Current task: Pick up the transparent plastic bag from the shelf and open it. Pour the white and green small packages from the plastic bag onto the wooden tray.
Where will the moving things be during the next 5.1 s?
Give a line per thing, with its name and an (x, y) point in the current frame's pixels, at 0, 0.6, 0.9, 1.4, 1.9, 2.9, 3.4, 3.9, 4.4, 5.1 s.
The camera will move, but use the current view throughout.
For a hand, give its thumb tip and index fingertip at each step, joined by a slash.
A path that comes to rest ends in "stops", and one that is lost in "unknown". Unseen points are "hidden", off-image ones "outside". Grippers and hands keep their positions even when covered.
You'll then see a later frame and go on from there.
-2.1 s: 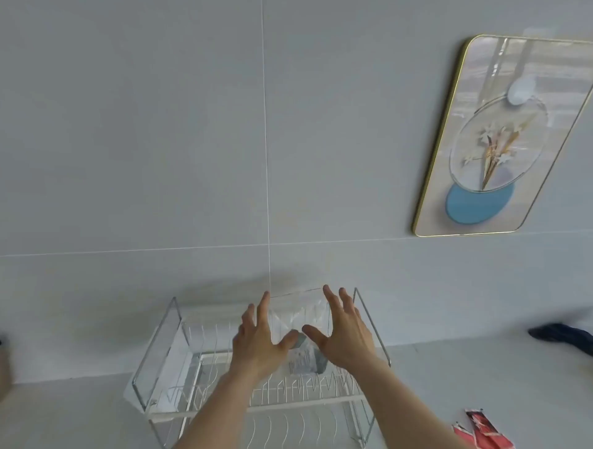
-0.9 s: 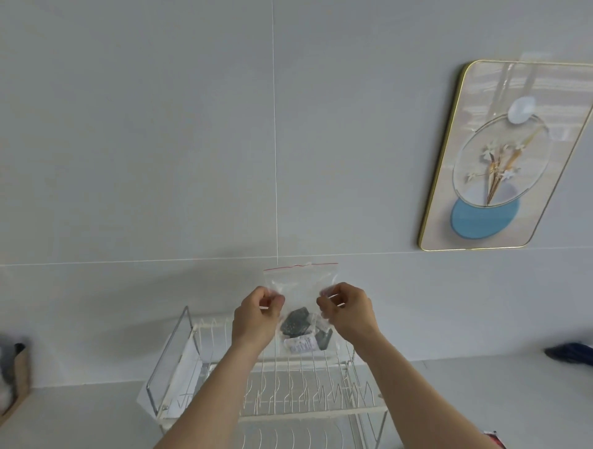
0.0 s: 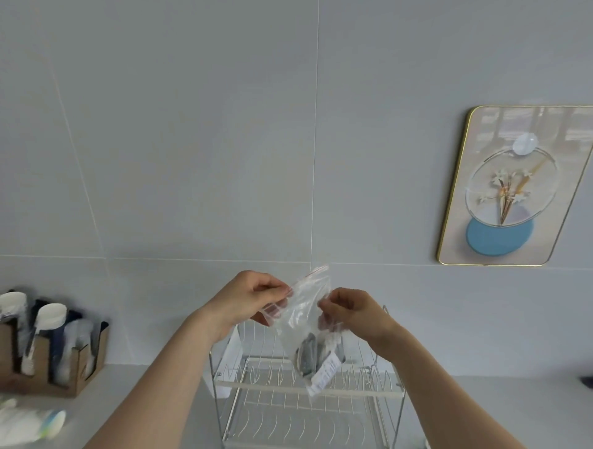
transparent zip plastic bag: (305, 329) outside outside outside outside outside outside outside outside outside
bunch of white and green packets: (317, 361) outside outside outside outside outside outside outside outside outside
left hand: (288, 292)/(292, 297) (346, 427)/(346, 436) outside outside outside outside/(328, 423) outside outside outside outside
right hand: (322, 303)/(323, 314) (347, 407)/(343, 422) outside outside outside (374, 431)/(372, 442) (412, 405)/(378, 428) outside outside outside

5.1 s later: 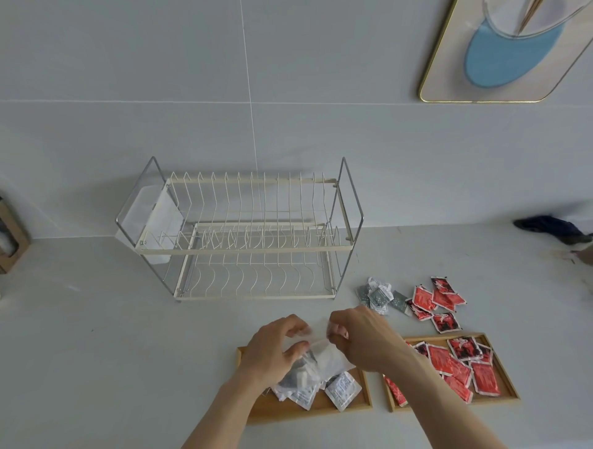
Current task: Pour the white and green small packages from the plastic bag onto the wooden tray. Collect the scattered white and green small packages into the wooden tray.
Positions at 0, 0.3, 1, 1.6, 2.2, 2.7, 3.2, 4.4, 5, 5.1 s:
transparent zip plastic bag: (317, 356) (318, 348) (319, 345) (346, 339) (329, 301) (250, 324) (168, 352) hidden hidden hidden
bunch of white and green packets: (306, 369) (308, 371) (312, 372) (308, 384) (308, 384) (308, 384) (308, 384) hidden hidden hidden
handful of green and white packets: (389, 296) (389, 296) (389, 296) (389, 296) (389, 296) (389, 296) (389, 296) (385, 293) (377, 294) (379, 297)
left hand: (309, 344)/(309, 333) (305, 343)/(303, 340) (305, 345)/(294, 349) (333, 335)/(328, 340) (301, 317)/(293, 294) (215, 322)/(204, 303) (137, 368)/(123, 358) (372, 313)/(363, 306) (389, 309)/(364, 291) (385, 310)/(364, 292)
right hand: (336, 332)/(329, 335) (332, 320)/(330, 322) (324, 319)/(326, 307) (367, 330)/(358, 324) (353, 297)/(349, 288) (280, 304)/(285, 298) (242, 326)/(246, 321) (402, 295)/(403, 293) (382, 294)/(381, 271) (383, 295)/(383, 276)

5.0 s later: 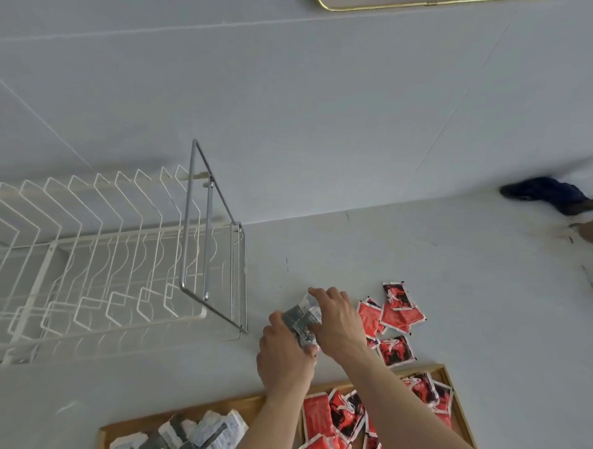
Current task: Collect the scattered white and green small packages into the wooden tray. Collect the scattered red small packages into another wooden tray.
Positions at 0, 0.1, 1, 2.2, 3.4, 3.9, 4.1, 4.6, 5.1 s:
handful of white and green packets: (296, 323) (297, 323) (296, 323) (247, 358) (163, 446) (171, 439) stops
handful of green and white packets: (311, 312) (314, 315) (324, 345) (293, 338) outside (230, 442) stops
left hand: (317, 344)/(284, 321) (313, 344)/(285, 321) (288, 320)/(294, 310) (248, 362)/(235, 344) outside/(153, 433) outside/(164, 431) outside/(168, 409) (324, 376)/(319, 340) (385, 329)/(372, 292)
right hand: (309, 321)/(312, 287) (311, 322)/(314, 292) (332, 336)/(322, 324) (296, 339)/(297, 335) outside/(216, 445) outside/(220, 439) outside/(239, 415) (372, 365)/(374, 340) (404, 291)/(417, 284)

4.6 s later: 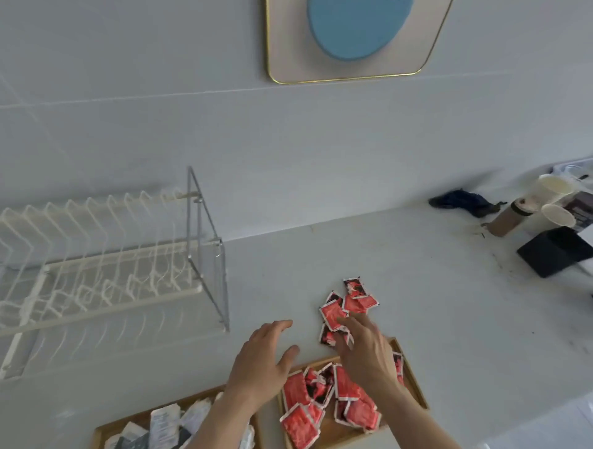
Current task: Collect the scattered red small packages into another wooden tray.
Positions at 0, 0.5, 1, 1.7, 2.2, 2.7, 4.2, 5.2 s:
handful of red packets: (333, 317) (334, 314) (319, 308) (328, 311) (324, 312) (332, 342) (331, 388) (327, 389)
handful of red and black packets: (358, 296) (356, 295) (356, 289) (354, 307) (359, 313) (359, 331) (362, 368) (364, 370)
left hand: (297, 343)/(292, 319) (347, 313)/(335, 284) (331, 296)/(325, 295) (335, 303)/(325, 285) (333, 302)/(333, 293) (338, 340)/(335, 312) (338, 381)/(327, 353) (312, 361)/(277, 320)
right hand: (336, 336)/(337, 317) (359, 281)/(370, 276) (359, 286)/(360, 282) (355, 312)/(354, 291) (359, 313)/(356, 304) (358, 327)/(356, 314) (360, 371)/(355, 346) (322, 349)/(333, 298)

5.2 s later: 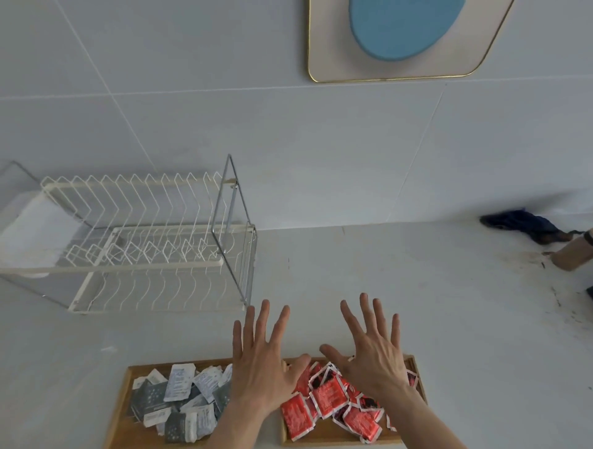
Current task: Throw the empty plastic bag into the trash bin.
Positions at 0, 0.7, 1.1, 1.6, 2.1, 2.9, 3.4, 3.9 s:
transparent zip plastic bag: hidden (3, 391) (3, 391) (26, 395) (38, 364) (263, 427) outside outside
left hand: (312, 352)/(286, 307) (117, 363)/(97, 324) (42, 361)/(27, 334) (39, 381)/(43, 381) (54, 345)/(58, 341) (250, 393)/(249, 377) outside outside
right hand: (324, 343)/(345, 298) (138, 365)/(181, 320) (62, 380)/(95, 349) (60, 388)/(89, 350) (97, 366)/(99, 357) (314, 441)/(305, 416) outside outside

